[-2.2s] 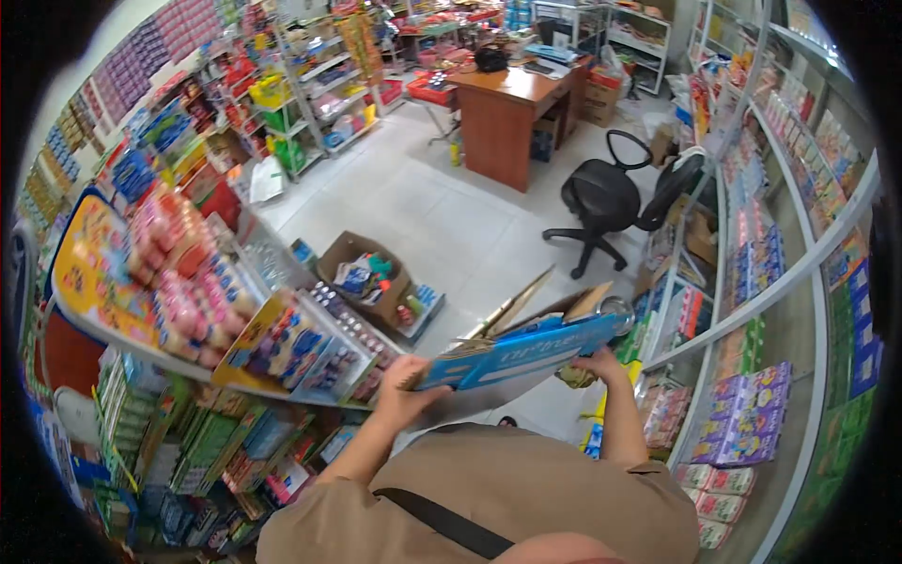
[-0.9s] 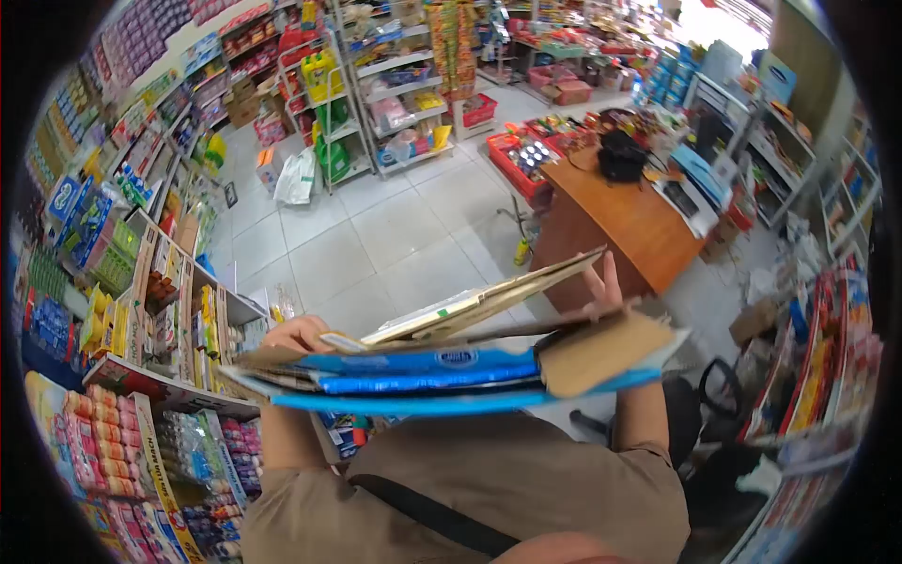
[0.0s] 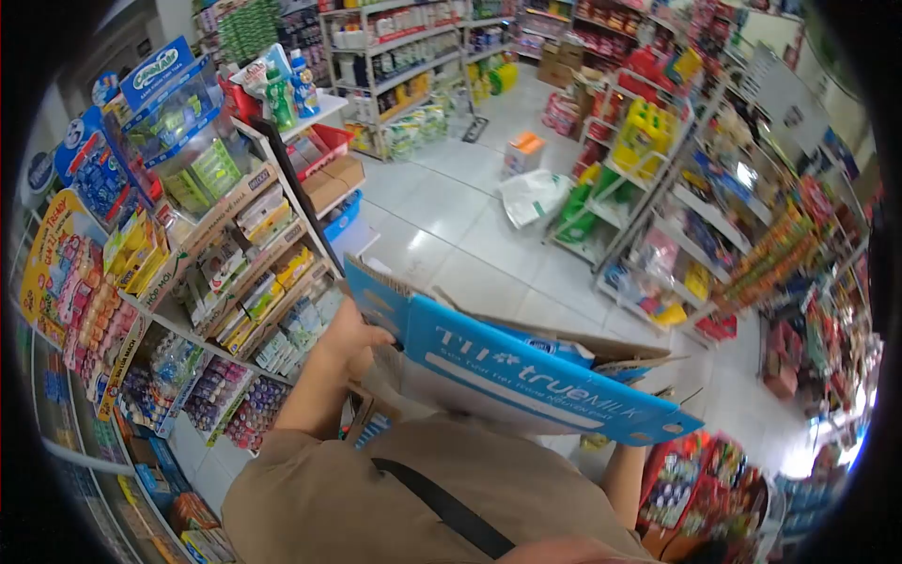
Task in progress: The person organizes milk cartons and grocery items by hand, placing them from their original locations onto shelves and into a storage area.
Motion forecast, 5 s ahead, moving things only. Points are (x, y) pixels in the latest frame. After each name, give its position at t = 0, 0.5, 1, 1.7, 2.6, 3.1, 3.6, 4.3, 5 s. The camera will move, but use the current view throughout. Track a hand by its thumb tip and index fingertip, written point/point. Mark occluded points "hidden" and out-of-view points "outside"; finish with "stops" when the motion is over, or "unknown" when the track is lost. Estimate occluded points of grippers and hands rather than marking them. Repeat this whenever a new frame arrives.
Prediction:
bundle of flattened cardboard milk boxes: (507, 381) (536, 193) (501, 134) (456, 83) (377, 60) (332, 69) (300, 67) (270, 64) (253, 68)
crumpled yellowish tape wad: (593, 441) (611, 227) (562, 157) (506, 104) (416, 63) (370, 74) (329, 64) (299, 61) (280, 68)
left hand: (390, 340)/(390, 285) (469, 186)/(439, 172) (456, 131)/(432, 126) (422, 75)/(409, 73) (353, 58)/(333, 67) (308, 63)/(290, 72) (284, 65)/(268, 78) (250, 69)/(241, 75) (234, 66)/(226, 74)
right hand: (624, 356)/(622, 341) (594, 179)/(587, 175) (550, 126)/(545, 124) (496, 84)/(494, 85) (402, 52)/(399, 53) (356, 66)/(354, 68) (315, 58)/(312, 60) (292, 55)/(291, 56) (272, 65)/(272, 65)

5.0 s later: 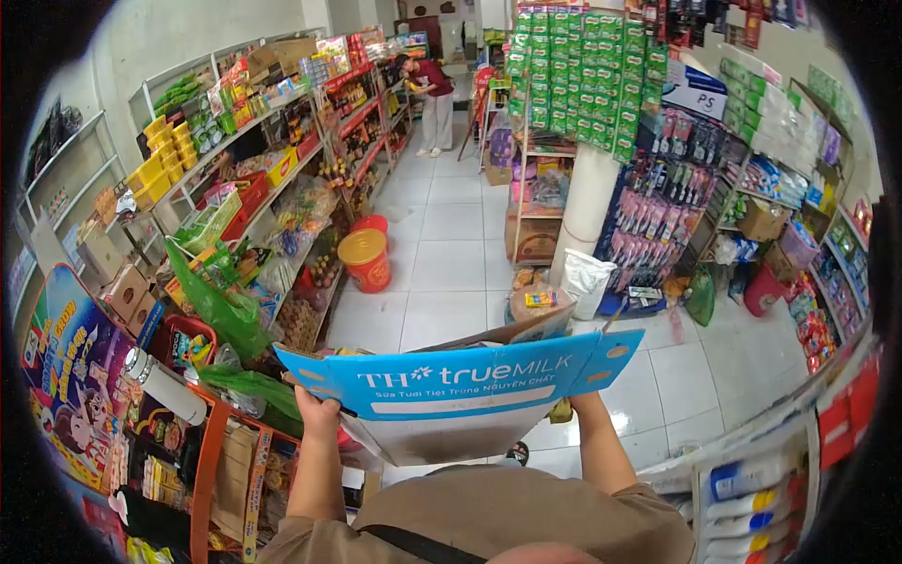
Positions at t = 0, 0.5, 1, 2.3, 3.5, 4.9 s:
bundle of flattened cardboard milk boxes: (454, 386) (507, 341) (488, 307) (489, 313) (421, 237) (342, 275)
crumpled yellowish tape wad: (561, 412) (591, 361) (575, 341) (571, 352) (492, 268) (415, 275)
left hand: (330, 398)/(317, 356) (402, 351)/(381, 328) (395, 292)/(387, 281) (396, 289)/(389, 285) (346, 218)/(341, 221) (274, 284)/(265, 294)
right hand: (555, 365)/(557, 349) (581, 326)/(577, 319) (570, 306)/(570, 295) (564, 313)/(562, 306) (487, 236)/(486, 233) (400, 249)/(400, 248)

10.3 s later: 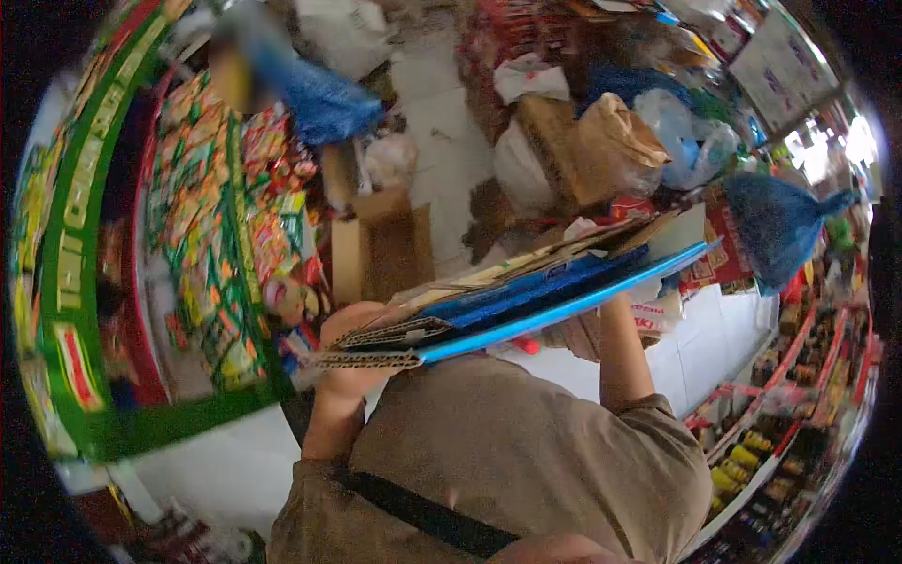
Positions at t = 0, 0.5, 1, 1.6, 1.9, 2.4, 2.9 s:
bundle of flattened cardboard milk boxes: (514, 300) (579, 310) (587, 303) (506, 43) outside outside outside
crumpled yellowish tape wad: hidden hidden (585, 366) (570, 97) (548, 16) (529, 178) (519, 133)
left hand: (413, 355)/(396, 311) (467, 261)/(483, 215) (502, 293)/(515, 253) (473, 51)/(478, 39) outside outside outside

